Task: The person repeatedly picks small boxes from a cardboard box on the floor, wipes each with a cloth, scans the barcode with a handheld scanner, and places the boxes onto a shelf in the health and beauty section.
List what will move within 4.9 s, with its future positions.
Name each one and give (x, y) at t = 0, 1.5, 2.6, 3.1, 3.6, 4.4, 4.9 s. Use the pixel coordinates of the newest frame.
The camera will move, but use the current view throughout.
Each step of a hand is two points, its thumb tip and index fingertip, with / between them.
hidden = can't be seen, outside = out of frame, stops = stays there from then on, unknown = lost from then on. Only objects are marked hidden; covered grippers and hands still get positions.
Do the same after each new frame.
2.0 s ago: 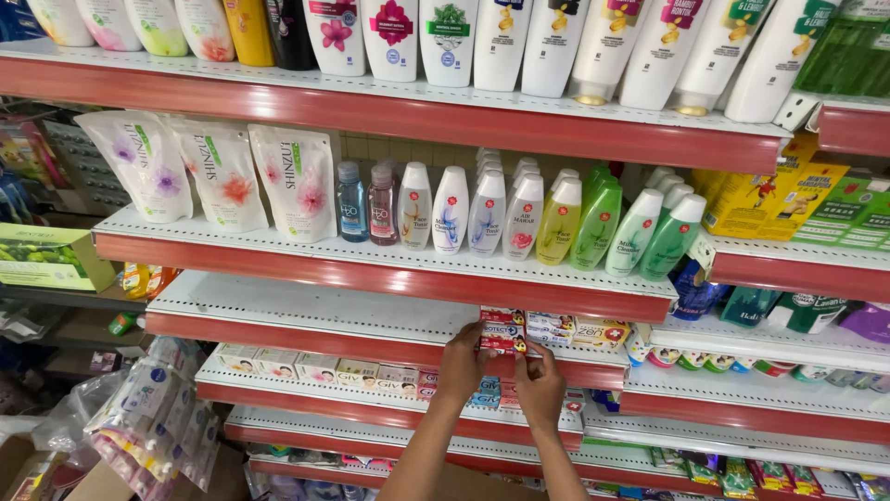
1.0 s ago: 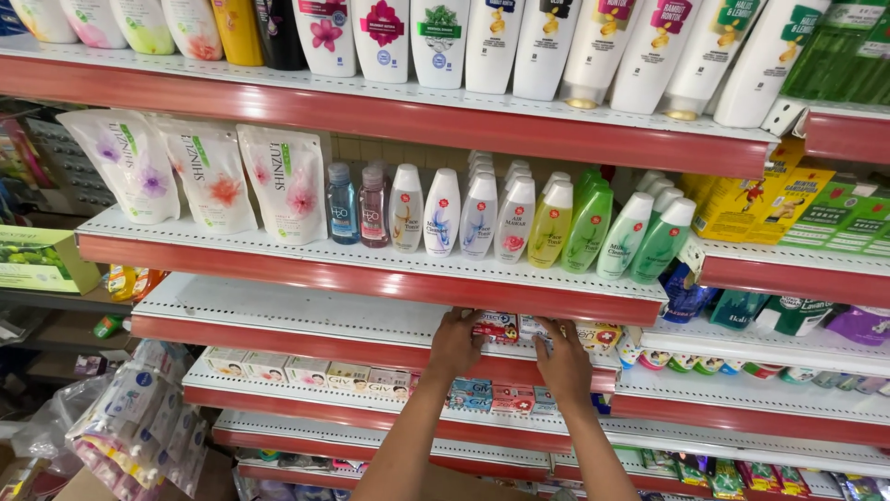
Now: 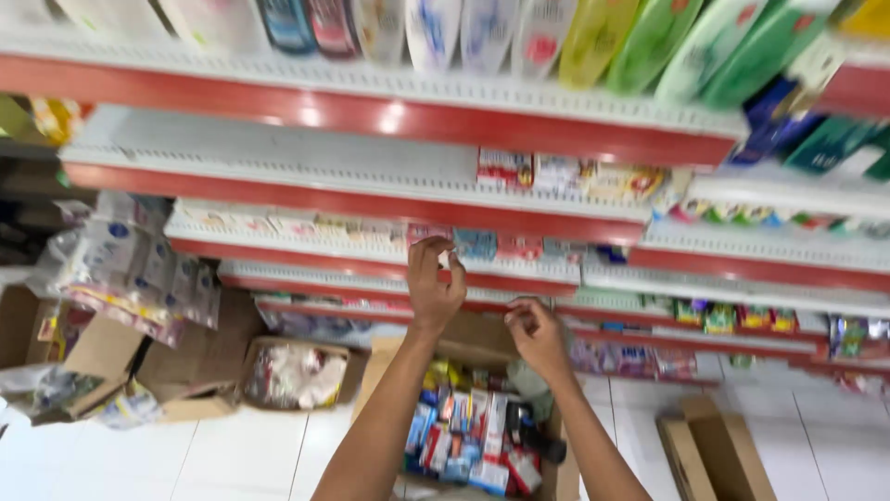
red Nuvo soap box: hidden (468, 415) hidden (429, 361) (428, 350) (423, 332) (445, 365)
green checked cloth: (530, 381) (530, 381) (415, 351) (440, 337) (478, 353) (456, 365) (557, 377)
left hand: (452, 256)/(450, 243) (462, 393)/(480, 402) (386, 336)/(412, 316) (413, 325)/(439, 316) (400, 333)/(430, 311) (391, 315)/(428, 311) (420, 341)/(448, 346)
right hand: (509, 318)/(511, 307) (488, 402)/(491, 399) (411, 370)/(409, 343) (452, 333)/(449, 307) (532, 328)/(503, 334) (450, 349)/(456, 327) (542, 388)/(573, 370)

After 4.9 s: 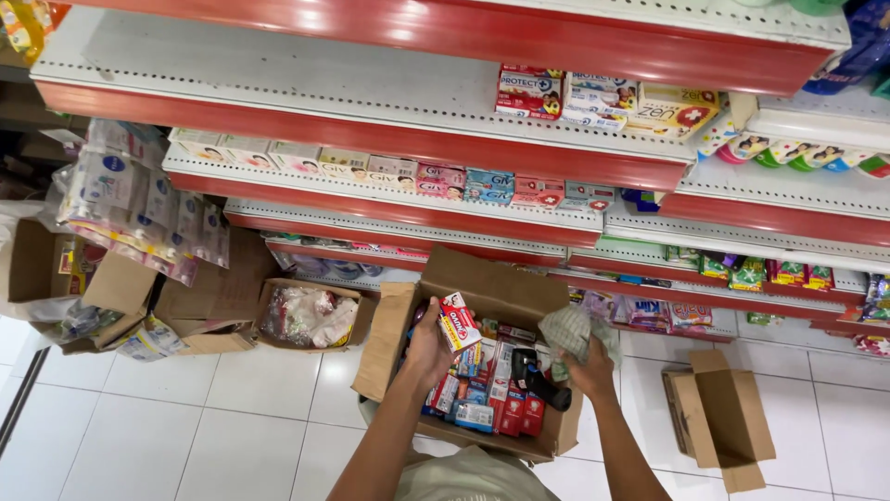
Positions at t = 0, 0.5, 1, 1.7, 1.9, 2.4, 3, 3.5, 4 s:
red Nuvo soap box: (458, 323) (461, 330) (459, 319) (430, 297) (428, 288) (448, 258) (442, 266) (454, 304) (478, 289)
black handheld barcode scanner: (535, 377) (535, 377) (525, 371) (492, 343) (485, 351) (468, 322) (484, 323) (529, 379) (536, 386)
left hand: (432, 298)/(461, 303) (435, 316)/(464, 309) (428, 305)/(458, 303) (410, 288)/(434, 286) (406, 280)/(426, 285) (418, 251)/(447, 253) (422, 263)/(441, 267) (448, 305)/(429, 287) (475, 281)/(473, 273)
right hand: (557, 348)/(590, 330) (577, 336)/(586, 324) (535, 388)/(544, 356) (498, 384)/(501, 357) (493, 393)/(494, 354) (469, 362)/(475, 325) (489, 362)/(496, 327) (545, 408)/(544, 378) (504, 325)/(522, 287)

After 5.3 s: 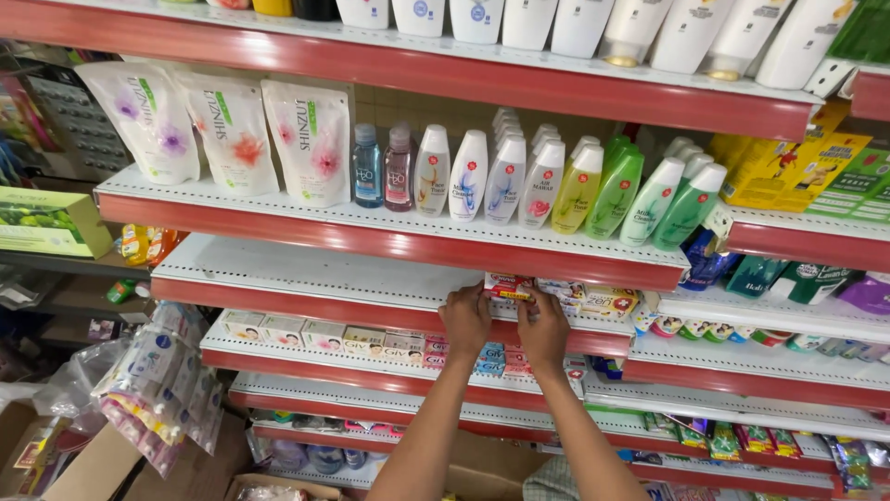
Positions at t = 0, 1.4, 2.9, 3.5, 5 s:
red Nuvo soap box: (508, 288) hidden (475, 283) stops
red Protect soap box: hidden hidden hidden (457, 467) (468, 482)
green checked cloth: (553, 482) (553, 482) (473, 448) (533, 442) (510, 466)
left hand: (483, 296)/(484, 282) outside (453, 443)/(479, 437) (444, 427)/(451, 433) (493, 494)/(488, 440)
right hand: (520, 304)/(526, 289) outside (480, 465)/(481, 449) (532, 418)/(534, 406) (512, 481)/(489, 458)

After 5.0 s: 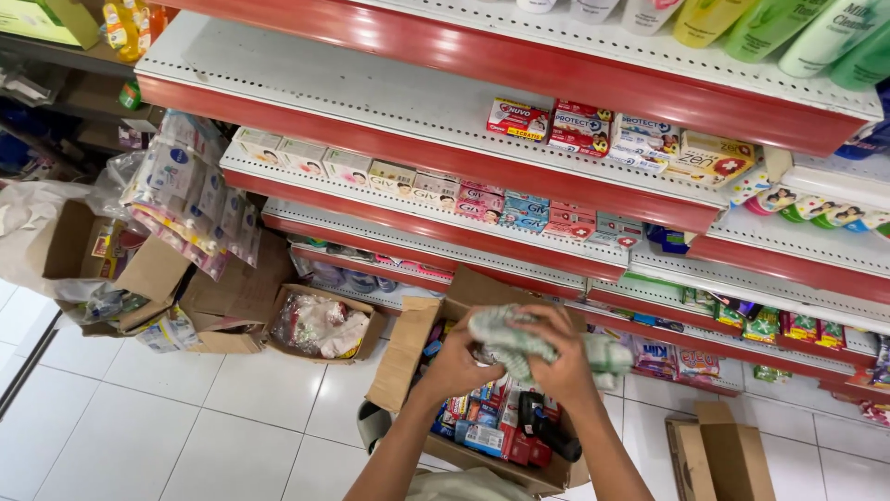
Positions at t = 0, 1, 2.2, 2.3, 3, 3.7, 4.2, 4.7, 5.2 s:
red Protect soap box: (481, 354) (484, 345) (449, 289) (453, 286) (451, 287) (451, 281) (461, 308) (523, 295) (593, 209)
green checked cloth: (528, 340) (577, 377) stops
black handheld barcode scanner: (545, 424) (529, 414) (500, 343) (499, 343) (497, 336) (525, 409) (529, 433) hidden hidden
left hand: (507, 367)/(508, 315) (463, 331)/(487, 336) (431, 280)/(443, 270) (433, 277)/(443, 262) (432, 277)/(442, 261) (440, 288)/(439, 270) (432, 295)/(475, 295) (476, 274)/(517, 274) (534, 187)/(571, 212)
right hand: (529, 354)/(507, 331) (539, 404)/(551, 381) (485, 385)/(494, 367) (481, 383)/(491, 364) (479, 374)/(487, 365) (527, 435)/(543, 397) (536, 471)/(545, 444) (528, 334)/(545, 302) (590, 230)/(600, 204)

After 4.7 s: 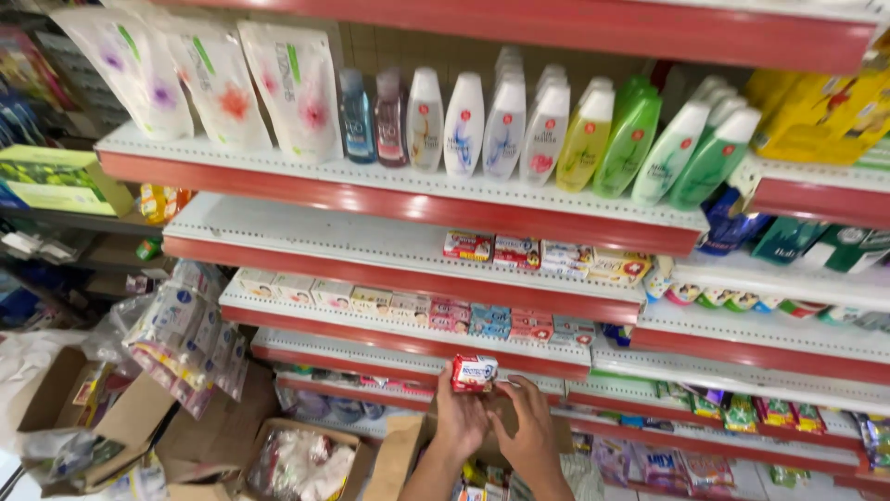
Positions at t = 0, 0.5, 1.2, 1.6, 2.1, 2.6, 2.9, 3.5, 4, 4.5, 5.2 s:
red Protect soap box: (474, 373) (507, 293) (501, 260) (502, 257) (510, 252) stops
red Nuvo soap box: hidden hidden hidden hidden hidden hidden hidden (447, 485) (445, 497) (455, 497) (449, 452)
green checked cloth: (580, 477) (580, 477) (580, 477) (580, 477) (580, 477) (580, 477) (580, 477) (580, 477) (580, 477) (580, 477) (547, 489)
left hand: (444, 365)/(481, 364) (479, 286)/(514, 305) (479, 272)/(470, 253) (486, 268)/(480, 244) (479, 272)/(476, 252) (431, 377)/(422, 361) (401, 468)/(393, 439) (401, 457)/(401, 438) (401, 464)/(401, 442) (400, 457)/(395, 440) (436, 435)/(459, 436)
right hand: (491, 416)/(502, 384) (523, 316)/(526, 294) (521, 266)/(520, 254) (522, 266)/(523, 251) (535, 278)/(540, 249) (503, 412)/(506, 398) outside outside/(462, 489) outside/(458, 480) (465, 500)/(471, 485) outside/(556, 475)

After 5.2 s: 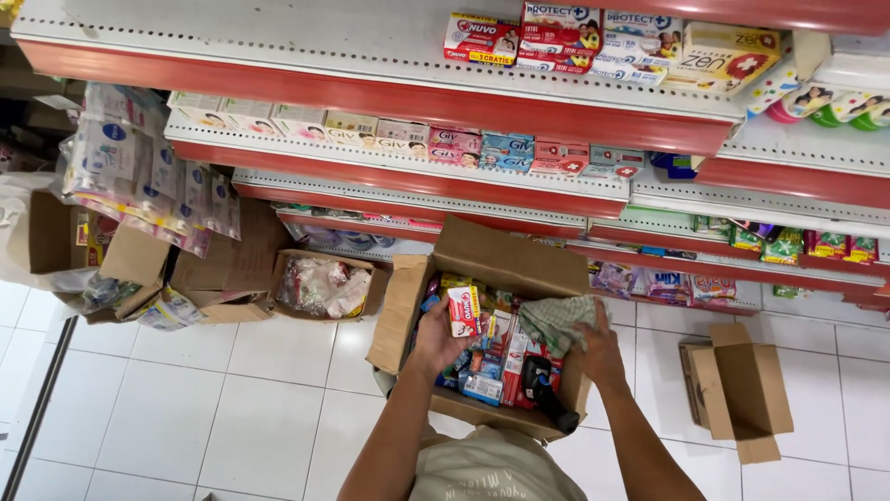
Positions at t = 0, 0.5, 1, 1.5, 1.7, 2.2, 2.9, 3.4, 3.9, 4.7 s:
red Nuvo soap box: (463, 310) (476, 289) (489, 282) (503, 274) (462, 262) (476, 329) (489, 250) (488, 270) (479, 278) (456, 270)
green checked cloth: (559, 321) (595, 289) (489, 252) (513, 267) (499, 276) (500, 309) (502, 287) (554, 296) (580, 331) (590, 337)
left hand: (448, 294)/(474, 293) (452, 272)/(480, 261) (448, 251)/(485, 240) (486, 255)/(530, 251) (442, 251)/(489, 249) (495, 312)/(501, 280) (482, 258)/(507, 255) (477, 260)/(491, 261) (473, 278)/(467, 266) (436, 273)/(469, 268)
right hand: (576, 354)/(576, 319) (638, 280)/(634, 265) (465, 312)/(462, 296) (523, 275)/(529, 237) (477, 323)/(479, 292) (493, 294)/(492, 264) (488, 311)/(510, 260) (593, 289)/(583, 252) (579, 346)/(582, 325) (526, 394)/(532, 389)

